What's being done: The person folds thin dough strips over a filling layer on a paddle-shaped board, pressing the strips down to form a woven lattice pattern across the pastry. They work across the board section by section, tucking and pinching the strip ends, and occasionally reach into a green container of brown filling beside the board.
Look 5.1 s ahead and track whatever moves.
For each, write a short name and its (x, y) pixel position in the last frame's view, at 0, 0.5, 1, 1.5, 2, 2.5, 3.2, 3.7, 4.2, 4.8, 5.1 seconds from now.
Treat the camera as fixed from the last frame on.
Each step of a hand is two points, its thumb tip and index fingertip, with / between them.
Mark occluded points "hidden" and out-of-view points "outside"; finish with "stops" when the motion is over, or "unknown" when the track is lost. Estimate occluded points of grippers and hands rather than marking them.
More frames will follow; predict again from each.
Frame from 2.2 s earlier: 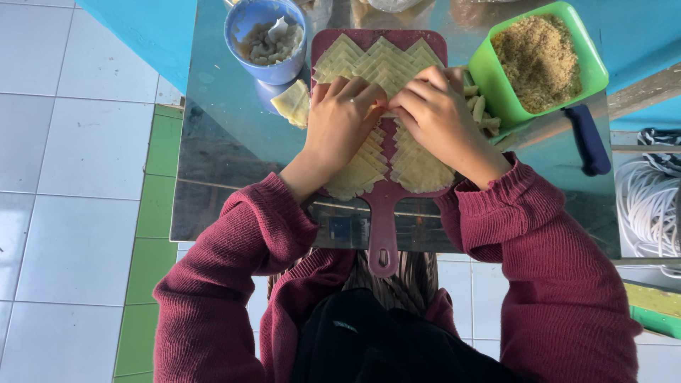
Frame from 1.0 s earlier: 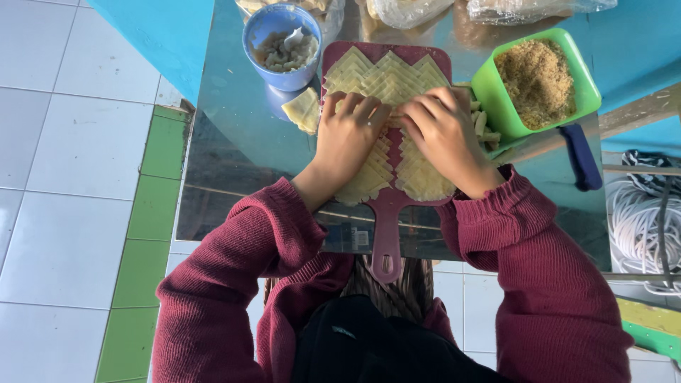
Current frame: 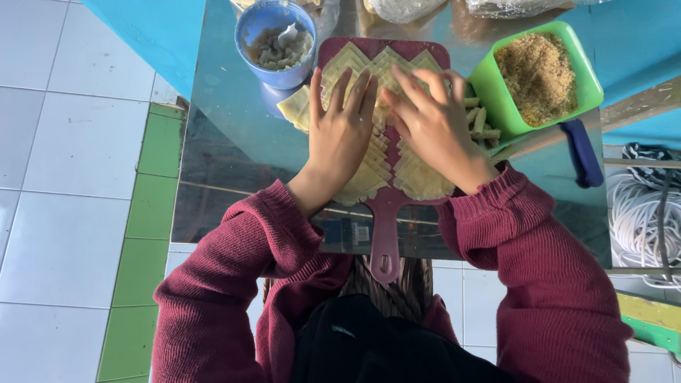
thin pale dough wrapper for a mini roll: hidden (388, 103) (388, 103) (388, 103) (388, 103) (383, 106) (395, 110) (398, 113) (394, 114) stops
left hand: (364, 112)/(370, 77) (361, 120)/(367, 90) (359, 114)/(363, 96) (359, 116)/(361, 99) (367, 117)/(362, 99) (383, 113)/(362, 92) (382, 111)/(377, 99) (385, 110)/(385, 100) (389, 115)/(385, 101) (379, 116)/(381, 113) (377, 108)/(377, 104)
right hand: (391, 114)/(387, 95) (521, 83)/(522, 70) (525, 89)/(524, 84) (507, 69)/(499, 69) (392, 117)/(387, 105) (397, 106)/(400, 102) (411, 115)/(421, 108) (413, 112)/(425, 106) (407, 116)/(402, 110) (409, 124)/(401, 117) (395, 126)/(398, 111)

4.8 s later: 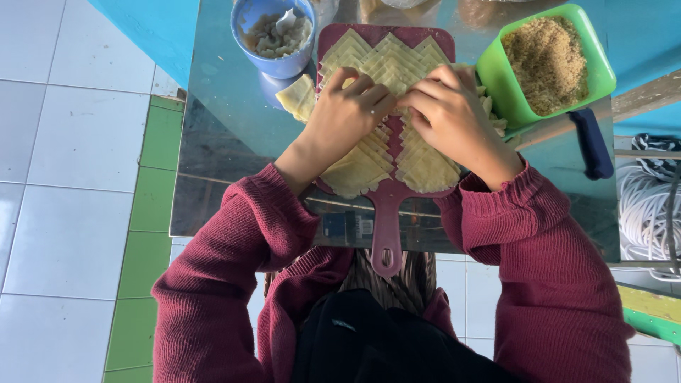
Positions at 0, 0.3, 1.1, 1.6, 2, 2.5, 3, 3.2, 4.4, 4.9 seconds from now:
thin pale dough wrapper for a mini roll: (397, 105) (393, 104) (395, 95) (391, 101) (393, 95) (396, 94) (392, 96) (393, 96) (479, 76) (473, 89)
left hand: (381, 106)/(384, 102) (379, 97)/(380, 93) (389, 93)/(385, 86) (382, 99)/(384, 92) (387, 98)/(382, 88) (387, 89)/(387, 80) (384, 91)/(382, 81) (381, 87)/(378, 83) (376, 107)/(382, 86) (377, 109)/(383, 91)
right hand: (413, 113)/(404, 106) (398, 116)/(401, 100) (402, 94)/(405, 87) (399, 104)/(403, 97) (401, 96)/(406, 91) (403, 87)/(408, 82) (398, 90)/(405, 87) (400, 93)/(404, 87) (496, 88)/(497, 83) (490, 73)/(490, 68)

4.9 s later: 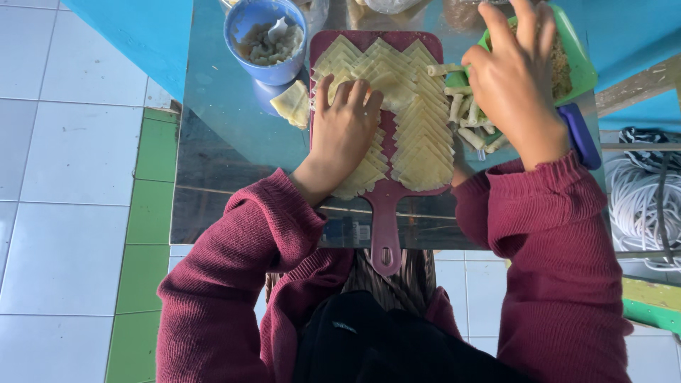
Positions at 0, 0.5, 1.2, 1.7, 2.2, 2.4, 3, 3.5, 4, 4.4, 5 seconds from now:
thin pale dough wrapper for a mini roll: (463, 89) (459, 92) (456, 71) (454, 76) (455, 74) (455, 64) (464, 105) stops
left hand: (371, 112)/(375, 95) (373, 114)/(378, 96) (372, 114)/(378, 95) (371, 113)/(377, 94) (370, 112)/(376, 94) (369, 114)/(376, 93) (371, 115)/(377, 94) (365, 108)/(371, 92) (347, 95)/(353, 79) (362, 98)/(353, 79) (371, 101)/(353, 81)
right hand: (478, 73)/(478, 69) (468, 97)/(469, 87) (469, 80)/(443, 71) (464, 74)/(449, 78) (472, 81)/(441, 70) (467, 78)/(467, 57) (460, 120)/(458, 109) (568, 69)/(566, 65) (545, 73)/(540, 75) (526, 50)/(523, 51) (378, 96)/(381, 86)

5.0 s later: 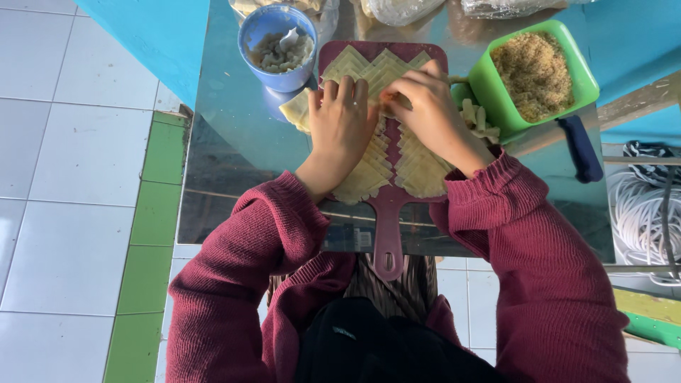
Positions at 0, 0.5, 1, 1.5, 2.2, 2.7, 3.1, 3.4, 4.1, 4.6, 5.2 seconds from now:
thin pale dough wrapper for a mini roll: (383, 97) (386, 101) (388, 104) (402, 102) (404, 105) (399, 107) (395, 107) (397, 108) (390, 101) stops
left hand: (377, 109)/(360, 90) (377, 110)/(360, 91) (373, 105)/(369, 97) (384, 102)/(382, 99) (389, 104)/(385, 102) (393, 108)/(386, 101) (385, 110)/(384, 101) (382, 106)/(385, 99) (390, 107)/(382, 94) (386, 98)/(382, 93) (385, 105)/(383, 97)
right hand: (384, 105)/(387, 95) (391, 104)/(393, 100) (391, 99)/(399, 94) (411, 95)/(412, 91) (415, 101)/(423, 93) (406, 104)/(403, 98) (405, 109)/(400, 103) (402, 110)/(400, 104) (398, 105)/(401, 97) (402, 100)/(404, 94) (396, 104)/(403, 96)

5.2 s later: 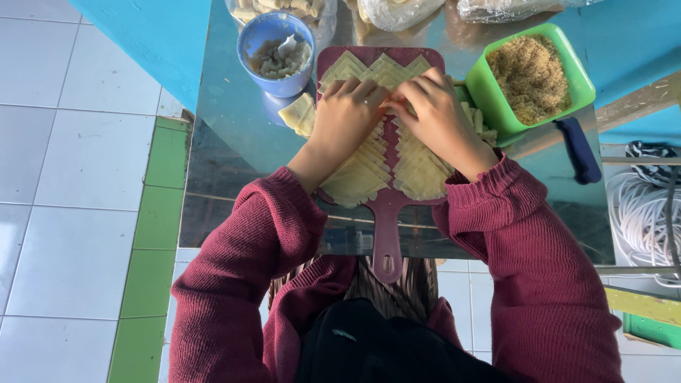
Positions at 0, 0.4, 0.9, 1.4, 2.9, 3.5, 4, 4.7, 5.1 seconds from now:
thin pale dough wrapper for a mini roll: (388, 106) (389, 105) (392, 108) (391, 109) (390, 107) (388, 106) (421, 75) hidden hidden
left hand: (382, 109)/(380, 100) (384, 107)/(381, 96) (384, 110)/(381, 108) (383, 107)/(382, 102) (381, 101)/(381, 94) (373, 102)/(378, 77) (362, 105)/(373, 73) (366, 107)/(372, 86) (363, 100)/(366, 84)
right hand: (393, 108)/(400, 100) (396, 105)/(399, 98) (398, 117)/(403, 108) (400, 107)/(404, 102) (399, 105)/(401, 98) (399, 105)/(398, 99) (431, 83)/(439, 83) (517, 80)/(523, 77) (522, 78)/(521, 79)

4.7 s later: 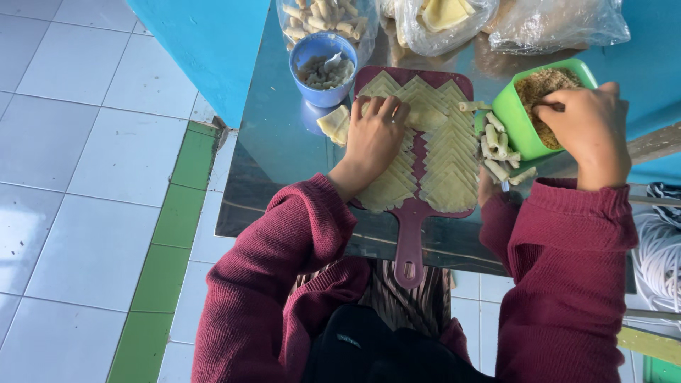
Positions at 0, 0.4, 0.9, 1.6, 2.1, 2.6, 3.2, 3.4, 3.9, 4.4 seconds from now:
left hand: (396, 124)/(404, 105) (394, 117)/(399, 103) (392, 117)/(393, 107) (400, 122)/(391, 110) (417, 125)/(392, 106) (409, 125)/(398, 108) (408, 120)/(403, 108) (410, 119)/(409, 113) (417, 119)/(411, 117) (417, 120)/(410, 113)
right hand: (541, 111)/(548, 108) (547, 109)/(546, 109) (542, 88)/(536, 87) (417, 119)/(417, 115) (417, 114)/(418, 110) (418, 118)/(426, 114) (451, 117)/(452, 115) (441, 123)/(450, 117) (431, 115)/(435, 109) (432, 126)/(422, 119)

